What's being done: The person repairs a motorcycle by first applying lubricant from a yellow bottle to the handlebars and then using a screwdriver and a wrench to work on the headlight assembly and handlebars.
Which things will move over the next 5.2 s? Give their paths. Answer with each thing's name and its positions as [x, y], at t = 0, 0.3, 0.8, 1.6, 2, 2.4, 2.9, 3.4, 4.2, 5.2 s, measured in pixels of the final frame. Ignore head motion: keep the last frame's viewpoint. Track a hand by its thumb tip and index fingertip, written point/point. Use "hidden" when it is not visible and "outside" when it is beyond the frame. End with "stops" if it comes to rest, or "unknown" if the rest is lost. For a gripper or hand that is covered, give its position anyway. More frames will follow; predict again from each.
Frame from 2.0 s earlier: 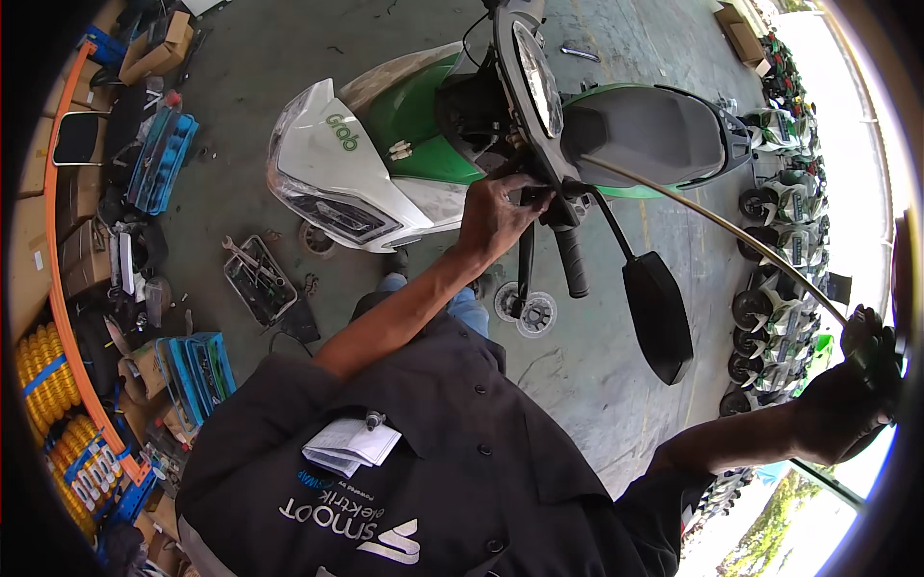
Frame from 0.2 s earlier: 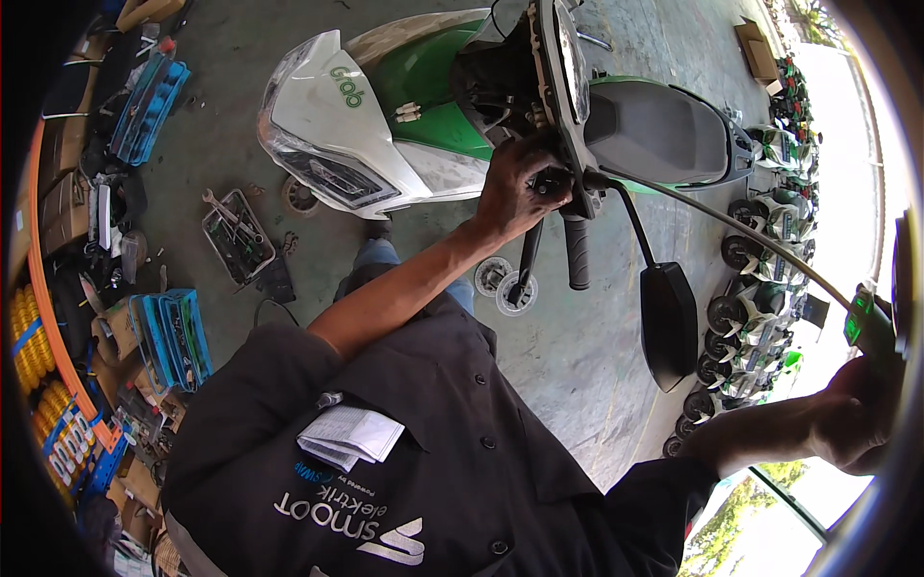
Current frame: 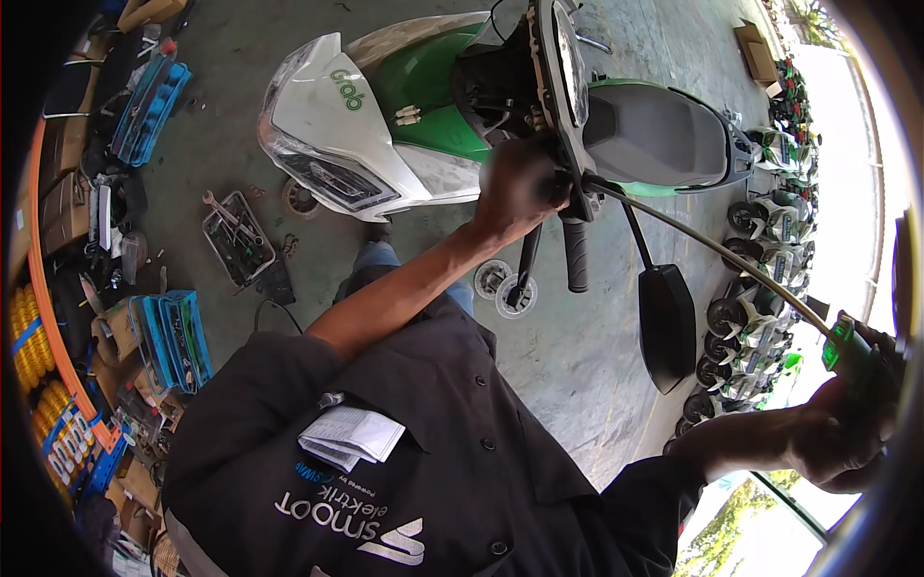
long green-handled screwdriver: [772, 286] [750, 303] [748, 315] [739, 297] [760, 267] [753, 271] [760, 258] [764, 241] [760, 244] [781, 216]
left hand: [569, 191]/[565, 168] [562, 187]/[563, 165] [572, 192]/[569, 187] [582, 191]/[574, 179] [573, 197]/[570, 171] [572, 197]/[569, 170] [574, 198]/[570, 172] [579, 205]/[570, 176] [573, 202]/[569, 173] [579, 195]/[571, 166]

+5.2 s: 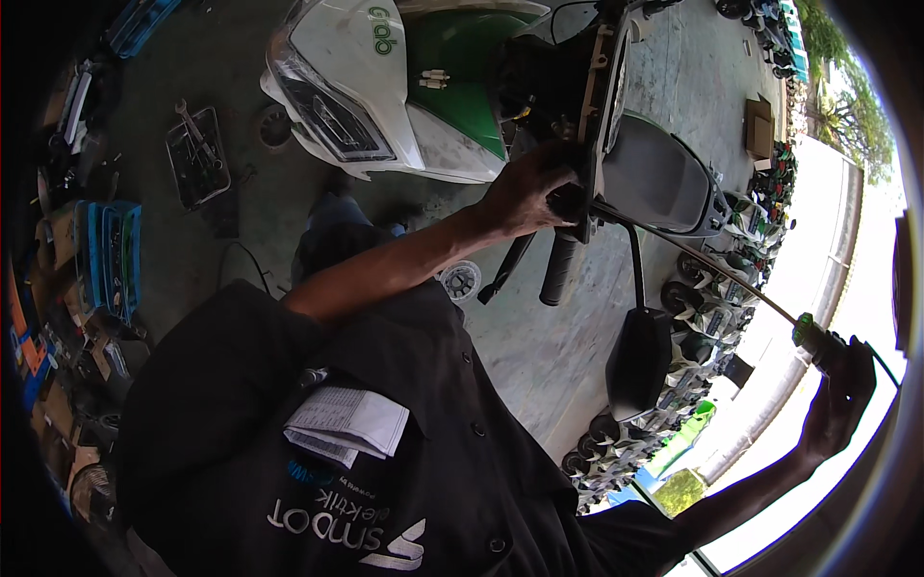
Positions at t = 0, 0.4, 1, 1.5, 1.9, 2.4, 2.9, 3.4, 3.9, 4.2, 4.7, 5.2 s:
long green-handled screwdriver: [758, 294] [763, 272] [760, 278] [755, 291] [755, 298] [763, 303] [764, 278] [760, 286] [754, 274] [759, 276] [773, 293] [797, 282]
left hand: [579, 213]/[584, 186] [579, 212]/[585, 181] [581, 214]/[585, 181] [581, 214]/[585, 181] [577, 210]/[584, 176] [745, 368]/[752, 293] [715, 296]/[695, 263] [712, 287]/[689, 252] [712, 278]/[685, 240] [715, 297]/[689, 261] [800, 390]/[770, 373] [791, 334]/[795, 290]
right hand: [832, 368]/[849, 357] [843, 345]/[865, 316] [836, 368]/[859, 311] [840, 352]/[861, 310] [833, 405]/[857, 326] [866, 350]/[851, 346] [872, 321]/[857, 303] [862, 399]/[862, 376] [869, 329]/[863, 324] [862, 356]/[870, 323] [855, 366]/[871, 326] [856, 302]/[865, 278]

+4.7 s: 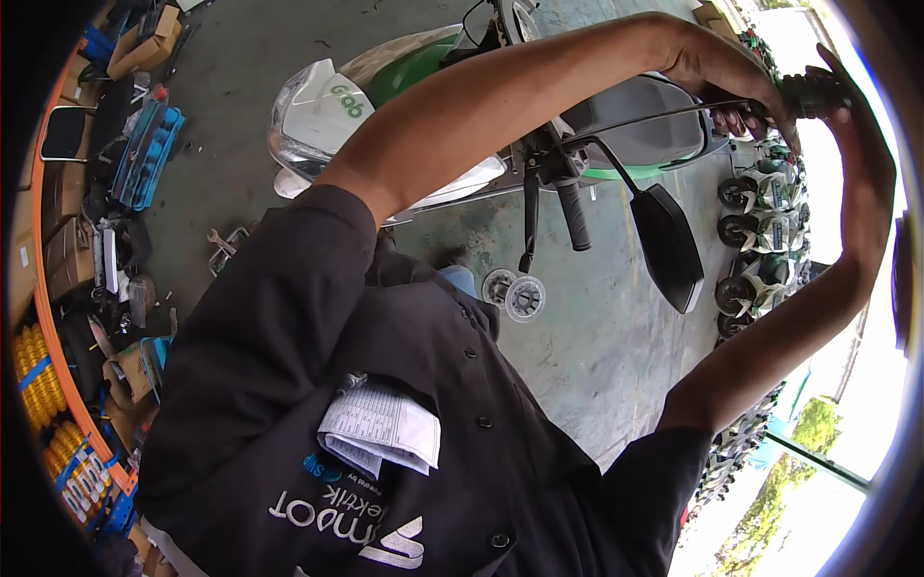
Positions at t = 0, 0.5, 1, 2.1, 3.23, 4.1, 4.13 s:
long green-handled screwdriver: [722, 104] [759, 96] [719, 107] [705, 108] [773, 104] [714, 107] [710, 112]
left hand: [798, 152]/[773, 170] [789, 144]/[767, 107] [796, 167]/[779, 165] [789, 158]/[768, 150] [768, 134]/[751, 112] [687, 134]/[660, 148] [685, 136]/[656, 151]
right hand: [840, 105]/[832, 68] [810, 66]/[803, 42] [803, 73]/[793, 53] [789, 40]/[778, 10] [790, 31]/outside unknown

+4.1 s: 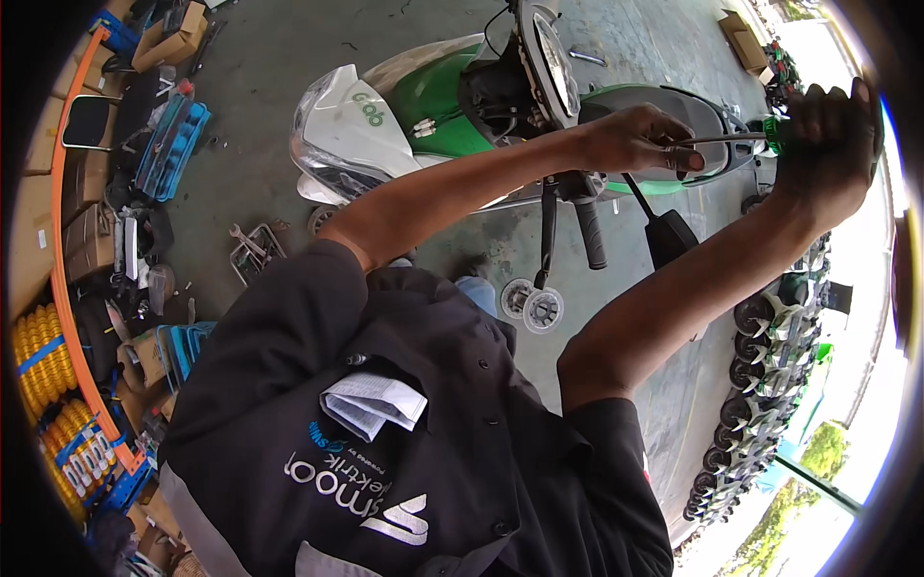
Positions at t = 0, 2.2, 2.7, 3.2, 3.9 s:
long green-handled screwdriver: [731, 137] [725, 156] [737, 147] [762, 146] [665, 115]
left hand: [705, 161]/[676, 174] [695, 156]/[643, 173] [614, 96]/[627, 111] [550, 160]/[550, 131] [568, 155]/[560, 130]

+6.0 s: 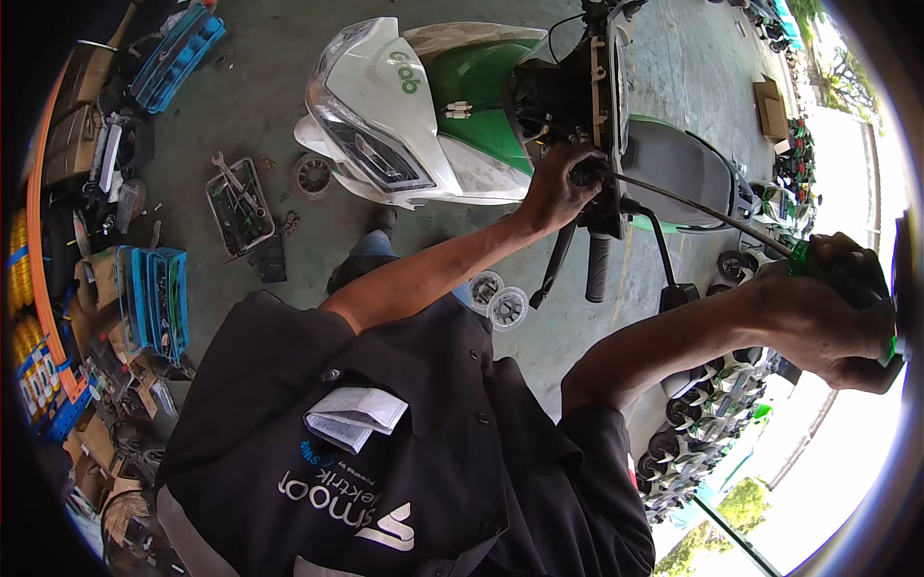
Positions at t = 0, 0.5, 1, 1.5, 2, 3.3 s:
long green-handled screwdriver: [755, 234] [735, 198] [758, 211] [758, 205] [756, 220] [782, 212]

